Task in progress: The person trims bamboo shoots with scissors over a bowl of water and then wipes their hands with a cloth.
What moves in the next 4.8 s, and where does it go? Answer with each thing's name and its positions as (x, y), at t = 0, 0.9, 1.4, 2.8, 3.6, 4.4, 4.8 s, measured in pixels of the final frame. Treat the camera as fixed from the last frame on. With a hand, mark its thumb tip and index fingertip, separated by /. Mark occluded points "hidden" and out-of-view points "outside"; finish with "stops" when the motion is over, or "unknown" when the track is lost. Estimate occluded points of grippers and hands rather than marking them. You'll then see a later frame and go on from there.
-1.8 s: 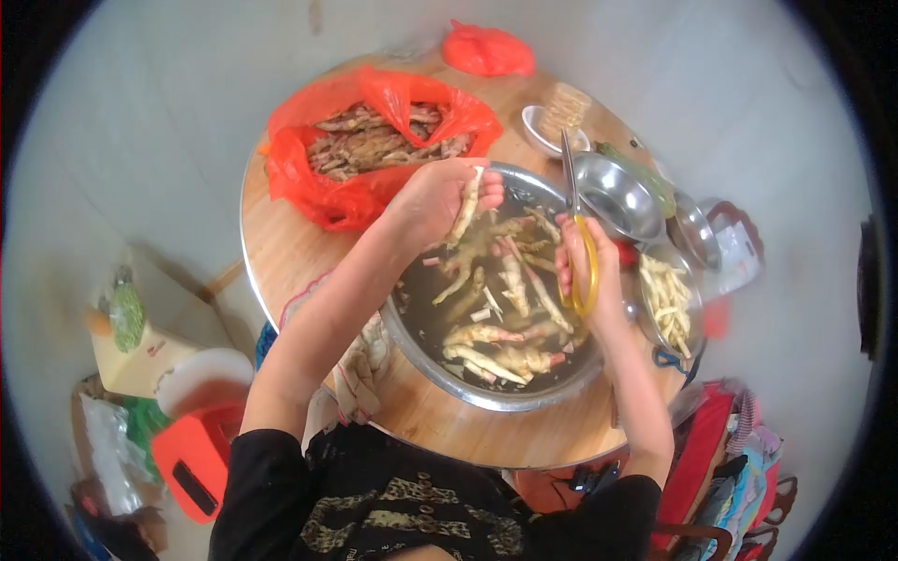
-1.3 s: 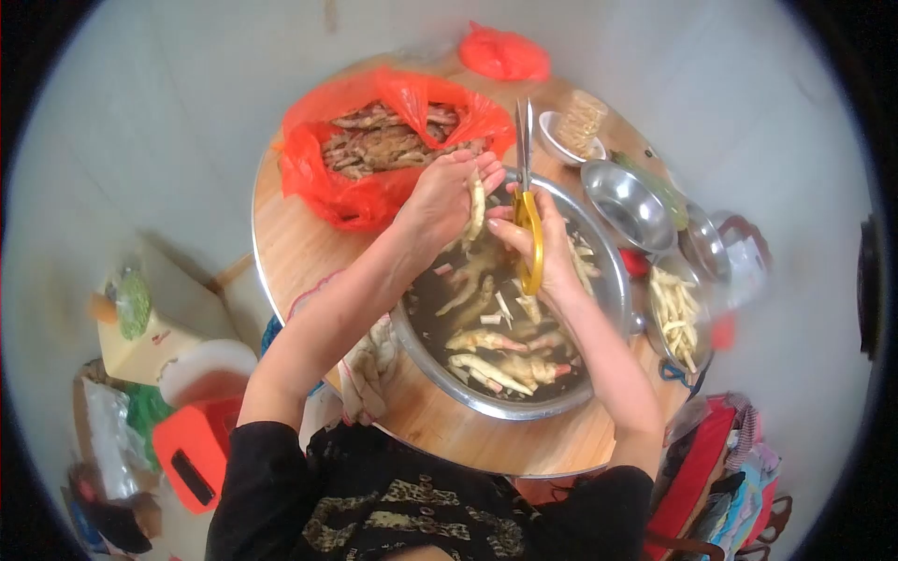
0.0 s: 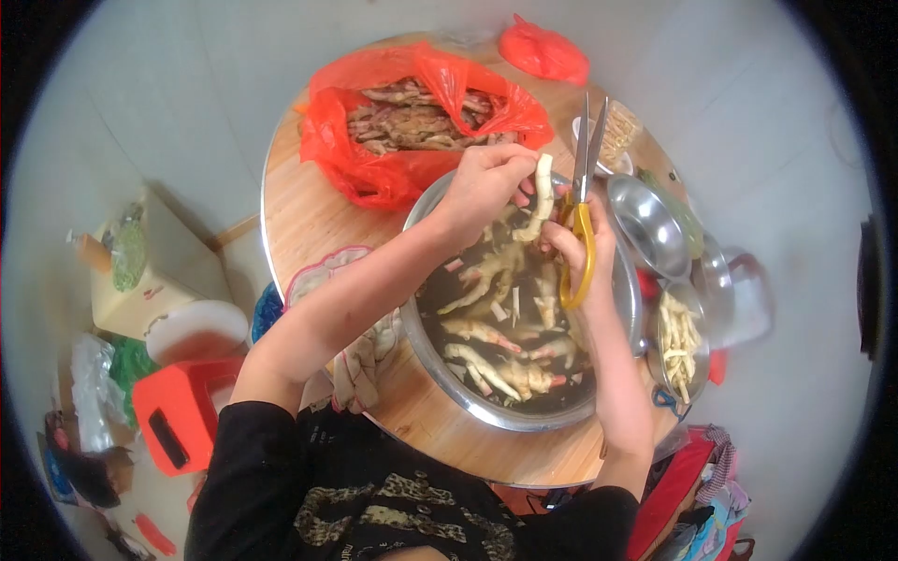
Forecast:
yellow-handled scissors: (579, 205) (580, 210) (581, 211) (575, 210) (582, 213) (558, 222) (550, 224)
pale curved bamboo shoot: (542, 201) (549, 203) (547, 217) (544, 223) (545, 223) (543, 210) (535, 212)
left hand: (533, 166)/(550, 168) (541, 175)/(553, 177) (536, 178)/(549, 185) (539, 182)/(548, 189) (533, 209)/(547, 200) (536, 198)/(526, 193) (527, 196)/(515, 192)
right hand: (548, 225)/(557, 193) (547, 225)/(561, 197) (550, 232)/(555, 199) (551, 241)/(542, 206) (545, 240)/(550, 206) (533, 239)/(558, 204) (529, 242)/(551, 206)

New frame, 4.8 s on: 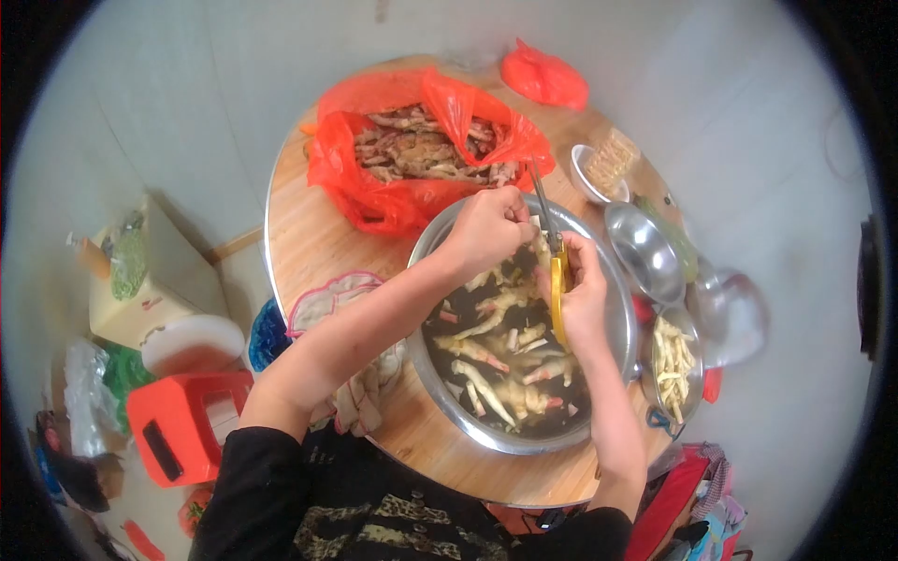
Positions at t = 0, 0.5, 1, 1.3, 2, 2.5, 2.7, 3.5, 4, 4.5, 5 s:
yellow-handled scissors: (554, 255) (582, 245) (601, 243) (590, 244) (624, 237) (613, 239) (596, 243) (607, 244) (615, 242) stops
pale curved bamboo shoot: (540, 244) (561, 231) (572, 240) (567, 238) (572, 243) (559, 269) (555, 271) (548, 274) (562, 262) stops
left hand: (533, 228)/(521, 224) (548, 256)/(546, 245) (536, 241)/(539, 223) (562, 247)/(567, 251) (558, 257)/(568, 256) (553, 271)/(553, 284) (546, 279)/(543, 287) (546, 261)/(545, 260) (551, 273)/(555, 253) (548, 272)/(548, 262) (555, 272)/(561, 259)
right hand: (533, 273)/(555, 238) (551, 260)/(578, 232) (566, 254)/(590, 230) (557, 256)/(579, 228) (598, 235)/(614, 220) (584, 249)/(600, 223) (571, 255)/(588, 227) (579, 252)/(599, 228) (588, 251)/(609, 228) stops

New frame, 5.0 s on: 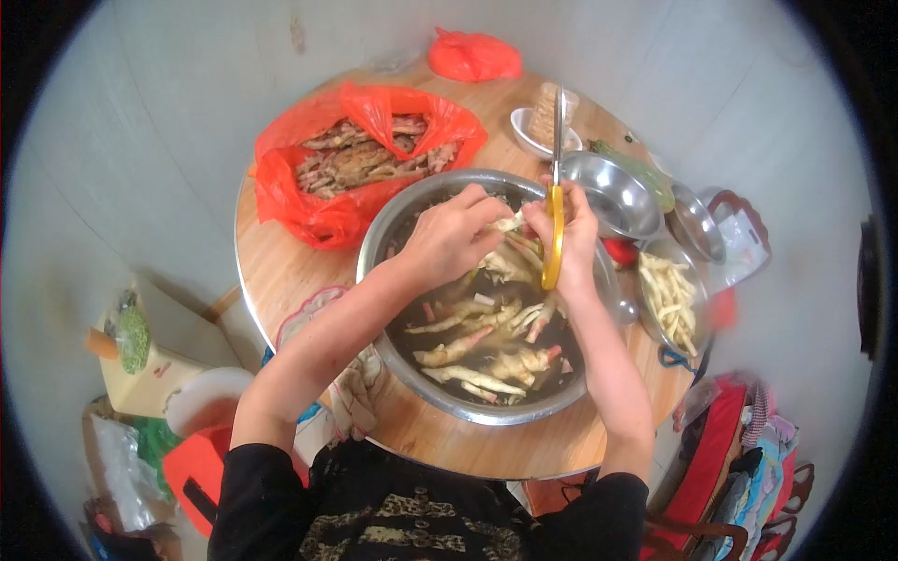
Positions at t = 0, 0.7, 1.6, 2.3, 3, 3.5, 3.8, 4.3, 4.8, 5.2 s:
yellow-handled scissors: (556, 188) (562, 189) (535, 194) (543, 194) (543, 196) (543, 200) (544, 195) (535, 196) stops
pale curved bamboo shoot: (505, 224) (511, 222) (480, 254) (496, 256) (492, 258) (489, 267) (492, 255) hidden hidden hidden
left hand: (498, 234)/(500, 220) (494, 240)/(493, 233) (500, 230)/(493, 227) (493, 242)/(497, 240) (493, 230)/(495, 236) (490, 228)/(493, 237) (499, 235)/(500, 236) (453, 276)/(468, 266) (492, 294)/(476, 280) (473, 320)/(469, 301)
right hand: (528, 205)/(544, 180) (532, 205)/(547, 186) (507, 219)/(518, 188) (514, 222)/(524, 183) (514, 224)/(519, 188) (512, 227)/(517, 190) (518, 220)/(528, 187) (516, 226)/(521, 193) (510, 215)/(522, 194) (512, 216)/(523, 195)

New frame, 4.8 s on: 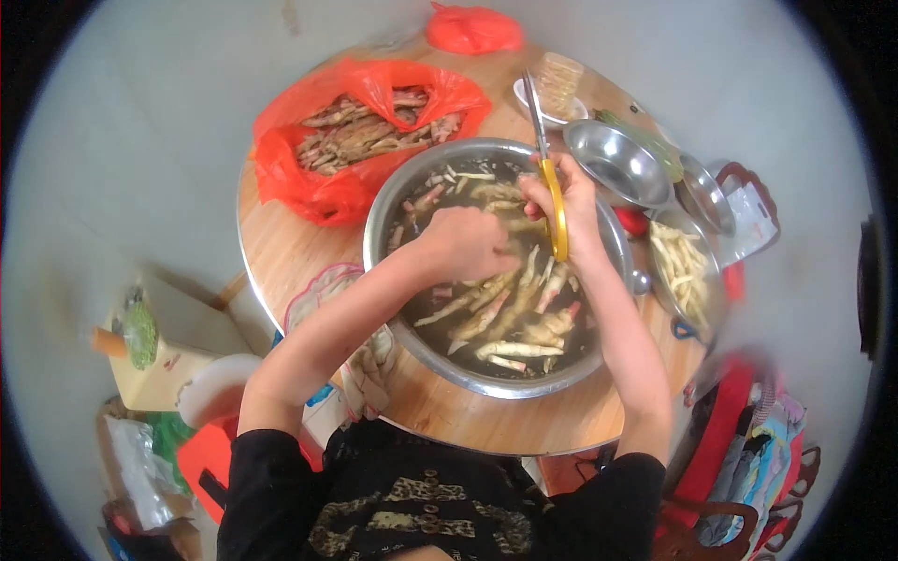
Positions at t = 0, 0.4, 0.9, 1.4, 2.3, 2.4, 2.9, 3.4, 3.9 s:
yellow-handled scissors: (546, 163) (546, 161) (568, 152) (581, 153) (522, 183) (521, 182) (510, 224) (519, 218) (528, 234)
pale curved bamboo shoot: hidden hidden (503, 177) (518, 180) (465, 141) (459, 141) stops
left hand: (506, 262)/(488, 249) (487, 289)/(482, 271) (473, 169)/(486, 182) (503, 166)/(524, 185) (459, 128)/(482, 127) (450, 124)/(474, 123) (424, 123)/(466, 119) (445, 123)/(472, 126) (455, 126)/(478, 128)
right hand: (522, 181)/(532, 160) (523, 181)/(533, 161) (542, 165)/(558, 146) (552, 161)/(561, 148) (505, 201)/(521, 173) (505, 201)/(520, 173) (505, 242)/(510, 202) (515, 234)/(517, 190) (525, 254)/(519, 211)

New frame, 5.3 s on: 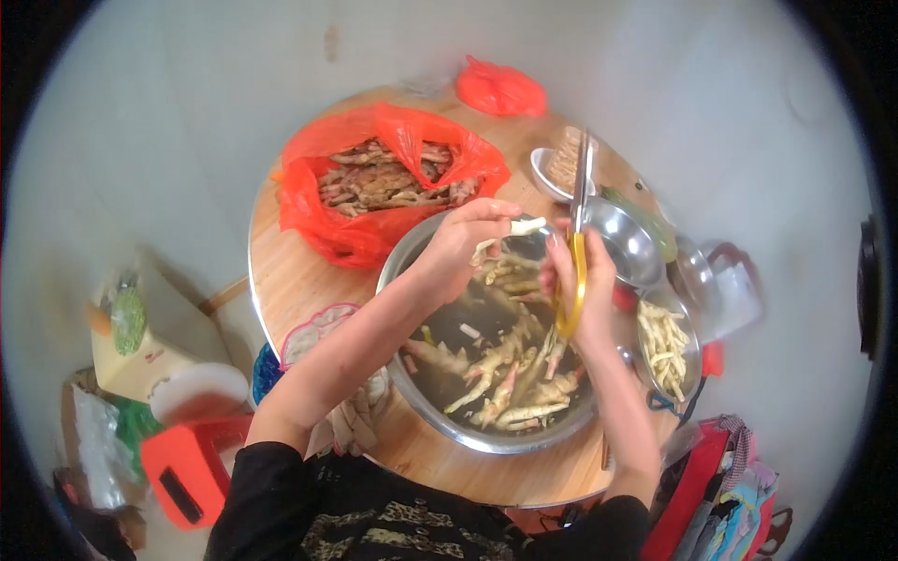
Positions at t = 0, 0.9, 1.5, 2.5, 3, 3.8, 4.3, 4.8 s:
yellow-handled scissors: (577, 236) (565, 212) (582, 207) (584, 213) (584, 214) (541, 234) (512, 325) (517, 311)
pale curved bamboo shoot: (511, 230) (524, 240) (529, 242) (536, 251) (531, 261) (479, 226) (466, 219) (465, 214)
left hand: (505, 227)/(516, 218) (525, 256)/(515, 262) (520, 260)/(515, 256) (523, 262)/(515, 267) (528, 242)/(527, 262) (477, 202)/(492, 204) (458, 189)/(479, 189) (456, 187)/(477, 183)
right hand: (549, 240)/(557, 229) (534, 225)/(551, 205) (555, 216)/(567, 201) (553, 223)/(563, 206) (552, 226)/(560, 206) (519, 246)/(537, 221) (500, 351)/(505, 308) (506, 329)/(510, 286)

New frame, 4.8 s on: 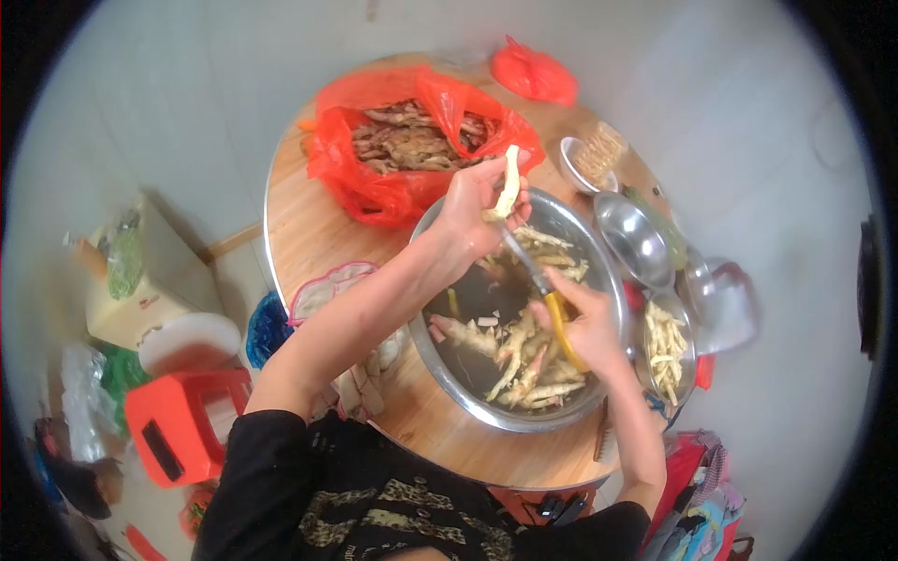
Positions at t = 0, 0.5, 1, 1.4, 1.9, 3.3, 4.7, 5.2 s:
yellow-handled scissors: (547, 292) (564, 277) (562, 282) (553, 296) (540, 310) (568, 278) (580, 306) (572, 312)
pale curved bamboo shoot: (508, 188) (514, 189) (517, 190) (522, 185) (517, 189) (518, 188) (525, 216) (520, 221)
left hand: (503, 160)/(525, 160) (507, 157)/(532, 158) (516, 158)/(539, 160) (517, 159)/(542, 159) (517, 148)/(545, 173) (525, 155)/(558, 169) (541, 198)/(551, 210) (542, 206)/(545, 212)
right hand: (534, 309)/(544, 266) (547, 295)/(560, 254) (546, 299)/(560, 261) (539, 315)/(545, 275) (527, 327)/(530, 291) (554, 295)/(568, 252) (562, 324)/(573, 291) (556, 331)/(565, 299)

